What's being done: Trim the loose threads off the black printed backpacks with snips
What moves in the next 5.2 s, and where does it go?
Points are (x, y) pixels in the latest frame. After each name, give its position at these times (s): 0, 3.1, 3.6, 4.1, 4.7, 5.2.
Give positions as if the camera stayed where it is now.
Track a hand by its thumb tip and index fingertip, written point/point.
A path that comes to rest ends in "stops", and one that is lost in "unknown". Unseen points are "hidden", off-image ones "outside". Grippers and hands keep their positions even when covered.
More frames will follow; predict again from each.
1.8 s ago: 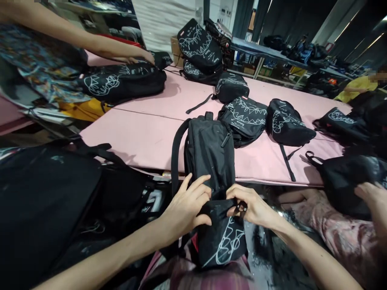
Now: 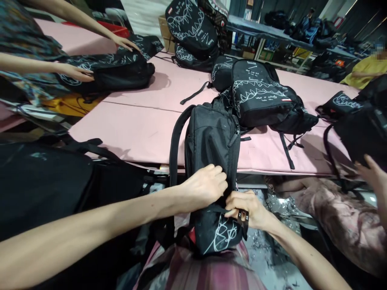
black backpack with white print: (213, 165) hidden (206, 174) (212, 173) (216, 170) (216, 170)
small dark thread snips: (242, 215) hidden (222, 183) (240, 205) (236, 217) (234, 228)

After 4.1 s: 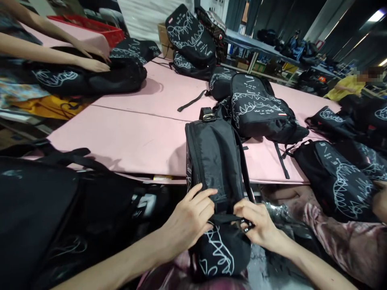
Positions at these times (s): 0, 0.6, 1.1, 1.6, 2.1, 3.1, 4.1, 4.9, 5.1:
black backpack with white print: (216, 189) (219, 185) (219, 185) (221, 187) (227, 187) (224, 187) (224, 188) stops
small dark thread snips: (246, 225) (243, 239) (241, 251) (233, 248) (228, 230) (246, 222) (242, 223) (246, 232) (246, 240)
left hand: (216, 224)/(214, 218) (213, 233)/(214, 239) (220, 253)/(222, 259) (231, 240)/(225, 243) (236, 239)/(232, 236) (230, 234)/(232, 250) (231, 234)/(230, 253) (228, 235)/(223, 263) (221, 226)/(216, 233)
right hand: (240, 219)/(237, 224) (244, 234)/(239, 239) (244, 236)/(239, 240) (244, 241)/(237, 238) (233, 233)/(229, 233) (241, 225)/(241, 218) (240, 223)/(240, 222) (242, 230)/(240, 227) (245, 232)/(238, 233)

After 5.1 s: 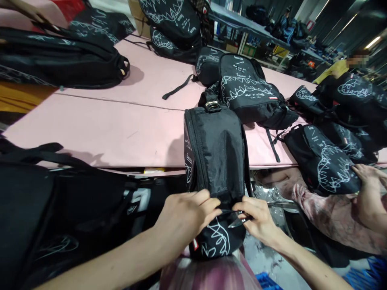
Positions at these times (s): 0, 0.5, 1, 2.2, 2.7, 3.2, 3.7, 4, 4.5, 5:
black backpack with white print: (215, 176) (216, 176) (219, 176) (217, 180) (218, 178) (215, 174) (218, 183) (216, 130) (189, 143) (185, 144)
small dark thread snips: (240, 218) (236, 222) (241, 219) (238, 208) (246, 193) (253, 180) (257, 213) (260, 185) (249, 105) (264, 96)
left hand: (215, 209)/(211, 215) (213, 201)/(211, 210) (217, 215)/(219, 213) (213, 229)/(219, 222) (214, 227)/(219, 223) (213, 175)/(217, 172) (213, 141)/(208, 141) (207, 136)/(208, 127) (195, 97)/(195, 61) (189, 77)/(192, 92)
right hand: (239, 211)/(232, 213) (241, 214)/(233, 216) (242, 213)/(236, 213) (235, 209)/(235, 209) (235, 207)/(237, 212) (237, 181)/(241, 173) (236, 206)/(239, 201) (246, 175)/(245, 177) (243, 97)/(229, 77) (254, 100)/(252, 90)

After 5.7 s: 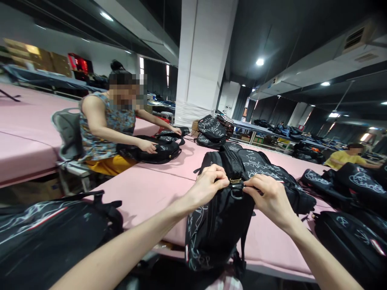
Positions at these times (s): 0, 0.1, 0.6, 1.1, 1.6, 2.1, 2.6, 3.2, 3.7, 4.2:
black backpack with white print: (219, 213) (219, 212) (226, 215) (239, 200) (244, 201) (236, 201) (242, 215) (242, 213) (250, 211) (244, 216)
small dark thread snips: (249, 189) (248, 188) (268, 191) (267, 203) (267, 202) (261, 211) (252, 186) (284, 185) (292, 192) (282, 167)
left hand: (225, 179)/(224, 188) (215, 166)/(214, 174) (245, 151)/(249, 158) (239, 158)/(240, 153) (250, 179)/(247, 182) (212, 165)/(208, 158) (231, 195)/(229, 190) (218, 191)/(218, 192) (263, 193)/(261, 176) (255, 187)/(252, 174)
right hand: (246, 187)/(245, 189) (248, 187)/(246, 188) (271, 191)/(268, 189) (259, 200)/(262, 191) (261, 202)/(262, 195) (257, 202)/(257, 189) (249, 180)/(255, 180) (282, 183)/(280, 186) (292, 193)/(289, 197) (275, 164)/(273, 167)

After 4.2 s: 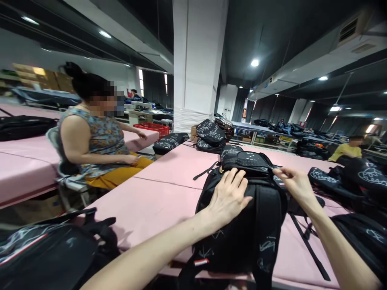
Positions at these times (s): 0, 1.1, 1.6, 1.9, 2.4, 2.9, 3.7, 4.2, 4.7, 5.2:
black backpack with white print: (241, 230) (249, 238) (251, 246) (248, 243) (253, 248) (252, 252) (250, 249) (250, 250) (250, 253) (247, 253)
small dark thread snips: (281, 171) (292, 174) (266, 174) (257, 180) (255, 167) (260, 171) (280, 179) (279, 177) (340, 207) (304, 244)
left hand: (251, 196)/(247, 181) (265, 241)/(253, 195) (267, 240)/(253, 198) (271, 253)/(253, 213) (265, 270)/(251, 237) (268, 198)/(266, 197) (251, 182)/(243, 185) (291, 227)/(283, 232) (293, 224)/(280, 226) (252, 188)/(244, 194)
right hand: (272, 168)/(271, 170) (273, 178)/(265, 178) (256, 189)/(249, 181) (249, 180)/(251, 185) (245, 173)/(254, 178) (250, 177)/(258, 183) (270, 192)/(275, 197) (268, 185)/(269, 189) (314, 198)/(307, 211) (278, 235)/(271, 227)

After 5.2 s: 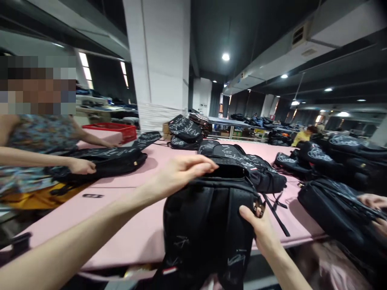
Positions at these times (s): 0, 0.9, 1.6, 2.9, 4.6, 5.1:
black backpack with white print: (210, 227) (208, 230) (212, 229) (211, 230) (219, 239) (248, 229)
small dark thread snips: (258, 209) (256, 210) (251, 192) hidden hidden outside
left hand: (210, 170)/(207, 178) (188, 212)/(174, 223) (209, 193)/(207, 192) (206, 193)/(206, 202) unknown
right hand: (239, 207)/(235, 203) (239, 207)/(254, 220) (242, 195)/(248, 180) (228, 192)/(223, 191) (243, 207)/(243, 206) outside

